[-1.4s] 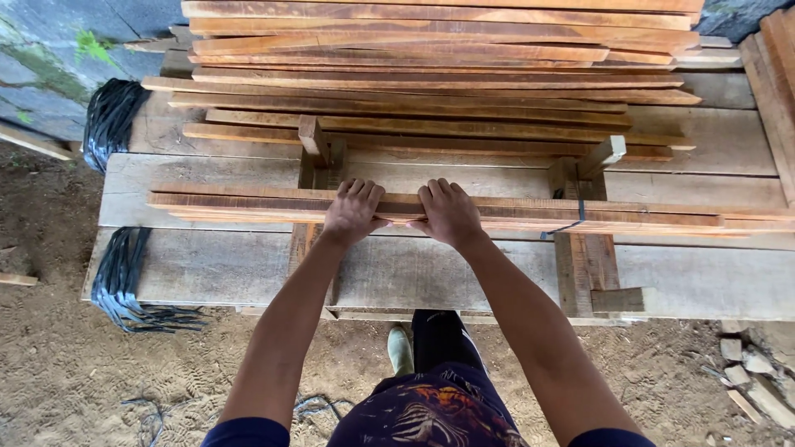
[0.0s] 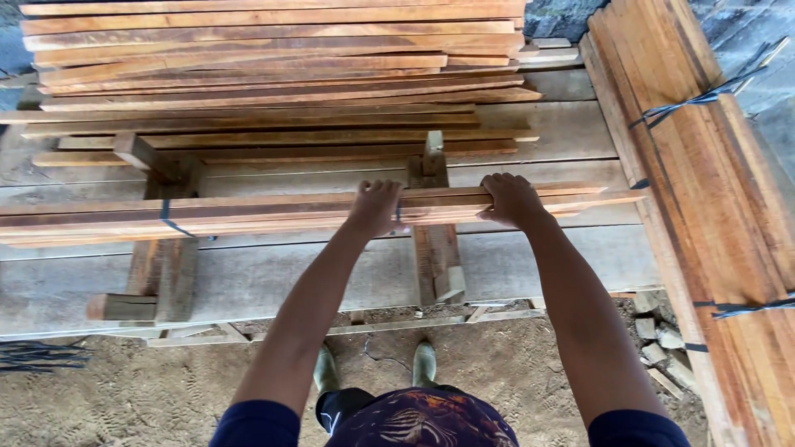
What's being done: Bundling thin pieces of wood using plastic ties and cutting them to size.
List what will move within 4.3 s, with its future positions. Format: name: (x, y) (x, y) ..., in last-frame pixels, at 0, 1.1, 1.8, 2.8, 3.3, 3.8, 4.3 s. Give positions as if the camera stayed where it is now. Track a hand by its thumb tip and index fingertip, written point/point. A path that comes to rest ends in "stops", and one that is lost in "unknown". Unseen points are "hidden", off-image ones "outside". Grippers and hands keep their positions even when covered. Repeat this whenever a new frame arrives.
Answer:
tied bundle of thin wooden strips: (311, 214) (321, 212) (308, 216) (305, 212) (310, 217) (320, 241) (316, 253)
left hand: (402, 228)/(398, 188) (427, 218)/(419, 189) (261, 233)/(256, 196) (250, 229)/(226, 204) (261, 237)/(254, 201) (268, 255)/(255, 229) (262, 270)/(249, 245)
right hand: (485, 219)/(488, 190) (476, 216)/(486, 189) (384, 237)/(405, 190) (317, 221)/(334, 201) (318, 232)/(323, 192) (327, 253)/(340, 234) (328, 266)/(338, 245)

